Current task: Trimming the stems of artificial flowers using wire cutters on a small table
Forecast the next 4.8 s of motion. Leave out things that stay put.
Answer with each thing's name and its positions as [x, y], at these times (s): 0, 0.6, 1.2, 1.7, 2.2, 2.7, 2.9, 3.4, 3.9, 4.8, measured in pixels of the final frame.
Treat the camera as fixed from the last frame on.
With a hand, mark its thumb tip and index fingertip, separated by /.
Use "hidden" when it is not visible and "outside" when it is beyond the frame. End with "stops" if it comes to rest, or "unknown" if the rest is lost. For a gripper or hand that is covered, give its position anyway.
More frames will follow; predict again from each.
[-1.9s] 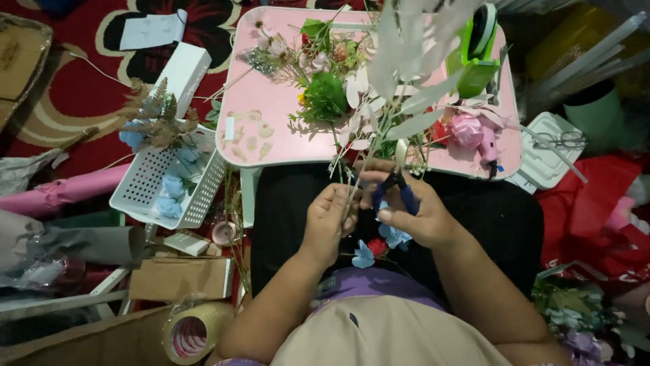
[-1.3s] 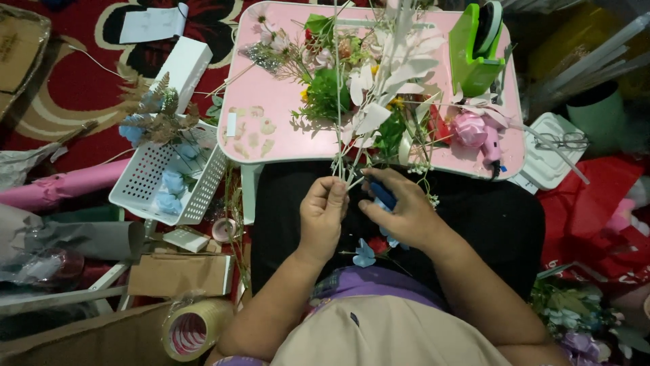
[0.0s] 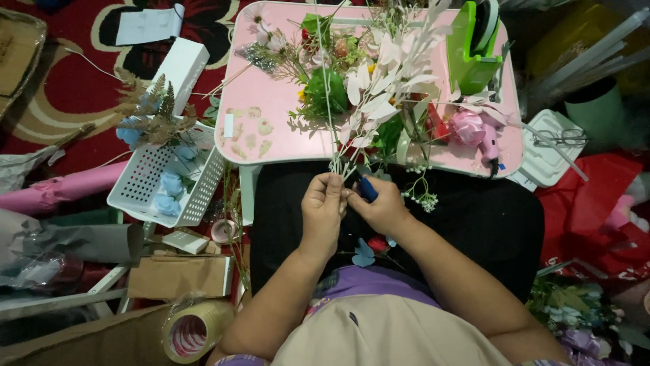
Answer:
white artificial leaf branch: [378, 97] [362, 92] [338, 92] [361, 101] [362, 103] [367, 103] [371, 101] [388, 103] [324, 92] [389, 101]
blue-handled wire cutters: [366, 187] [360, 197] [384, 177] [390, 170] [382, 170] [378, 176] [381, 175] [400, 178] [375, 183] [383, 190]
left hand: [335, 176]/[344, 181] [333, 174]/[340, 178] [321, 174]/[329, 180] [359, 191]/[356, 188] [363, 195]/[362, 190] [368, 202]/[364, 199] [368, 197]/[365, 197] [371, 192]/[377, 192] [342, 187]/[350, 182] [346, 183]/[360, 190]
right hand: [350, 192]/[357, 198] [364, 172]/[340, 192] [410, 159]/[358, 164] [405, 153]/[374, 165] [400, 162]/[388, 186] [393, 177]/[384, 204] [395, 176]/[386, 205] [427, 159]/[391, 180] [395, 170]/[358, 178] [371, 208]/[366, 194]

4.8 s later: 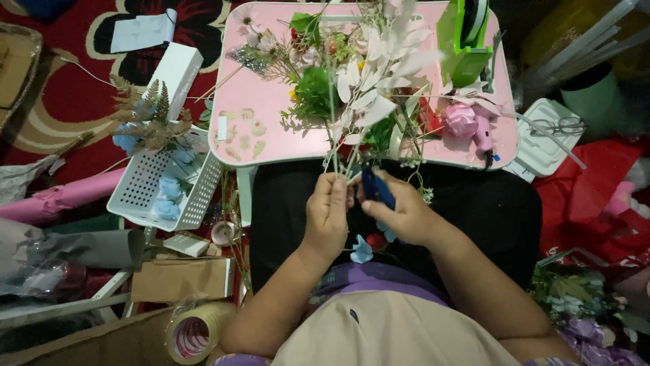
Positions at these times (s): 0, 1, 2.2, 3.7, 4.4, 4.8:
right hand: [363, 204]/[357, 191] [361, 196]/[354, 194] [359, 196]/[357, 193] [359, 185]/[361, 211] [363, 182]/[356, 206] [357, 185]/[354, 204]

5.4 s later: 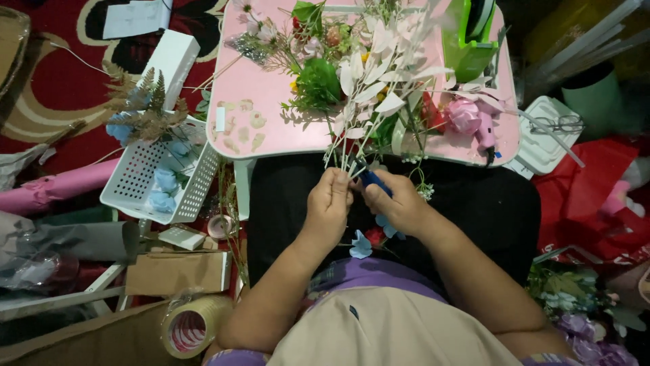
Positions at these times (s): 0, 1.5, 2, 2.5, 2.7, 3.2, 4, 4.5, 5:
white artificial leaf branch: [386, 89] [415, 85] [422, 80] [417, 74] [416, 76] [409, 79] [404, 78] [406, 77] [415, 77]
left hand: [341, 173]/[353, 189] [349, 184]/[347, 166] [345, 178]/[344, 172] [344, 178]/[343, 173] [344, 177]/[343, 173] [340, 176]/[344, 168] [338, 175]/[343, 166] [337, 173]/[342, 164] [344, 176]/[349, 166]
right hand: [364, 185]/[361, 199] [370, 187]/[357, 175] [361, 192]/[352, 182] [355, 190]/[353, 188] [358, 186]/[351, 181] [361, 188]/[352, 175] [362, 195]/[350, 178] [364, 192]/[354, 174] [361, 186]/[349, 170]

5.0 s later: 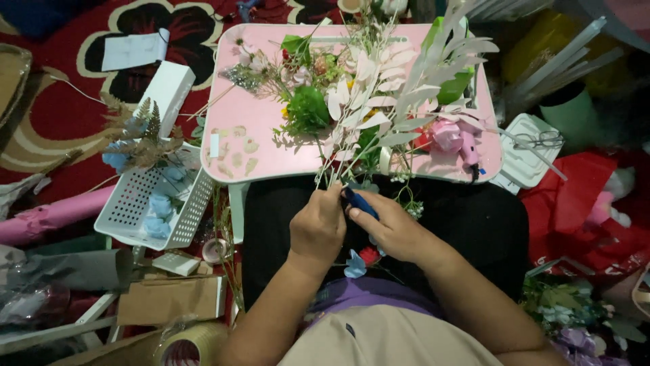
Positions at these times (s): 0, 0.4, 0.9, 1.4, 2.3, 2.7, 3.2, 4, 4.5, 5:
white artificial leaf branch: [398, 104] [402, 98] [406, 105] [418, 100] [397, 93] [394, 92] [392, 94] [377, 86] [389, 95] [389, 98]
right hand: [352, 207]/[340, 191] [353, 206]/[344, 199] [352, 200]/[347, 208] [352, 200]/[353, 209] [349, 203]/[350, 214] [353, 204]/[350, 213] [354, 205]/[348, 217] [361, 204]/[357, 193] [355, 206]/[354, 205] [353, 210]/[354, 211]

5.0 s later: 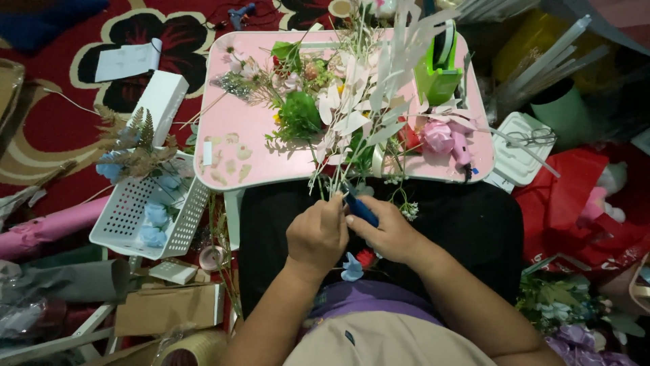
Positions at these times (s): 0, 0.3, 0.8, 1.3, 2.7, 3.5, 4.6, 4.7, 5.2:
white artificial leaf branch: [378, 102] [376, 106] [382, 109] [383, 110] [381, 116] [371, 106] [378, 107] [380, 105] [371, 106]
left hand: [339, 207]/[339, 197] [337, 207]/[340, 197] [346, 210]/[310, 180] [387, 219]/[358, 195] [369, 208]/[355, 192] [341, 206]/[338, 189] [370, 213]/[359, 207] [383, 215]/[356, 202] [378, 215]/[352, 201]
right hand: [346, 214]/[348, 215] [347, 214]/[349, 217] [352, 214]/[356, 223] [345, 218]/[346, 220] [340, 213]/[347, 220] [343, 212]/[351, 223] [367, 195]/[355, 226] [354, 198]/[352, 228] [357, 192]/[350, 220]

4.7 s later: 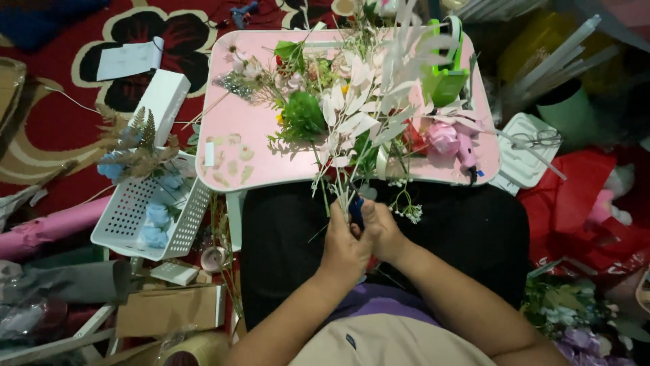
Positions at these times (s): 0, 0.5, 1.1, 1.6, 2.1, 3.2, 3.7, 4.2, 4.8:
white artificial leaf branch: [381, 107] [372, 107] [386, 104] [425, 112] [415, 108] [399, 102] [391, 112] [389, 106] [393, 102]
blue-handled wire cutters: [355, 207] [355, 204] [372, 207] [373, 206] [370, 206] [367, 209] stops
left hand: [383, 218]/[356, 205] [379, 218]/[352, 204] [350, 207]/[338, 183] [341, 203]/[342, 188] [338, 204]/[336, 182] [346, 206]/[346, 195] stops
right hand: [355, 201]/[352, 230] [358, 195]/[350, 223] [360, 224]/[352, 219] [359, 220]/[358, 213] [361, 216]/[363, 224] [359, 214]/[351, 222] [361, 217]/[349, 211] stops

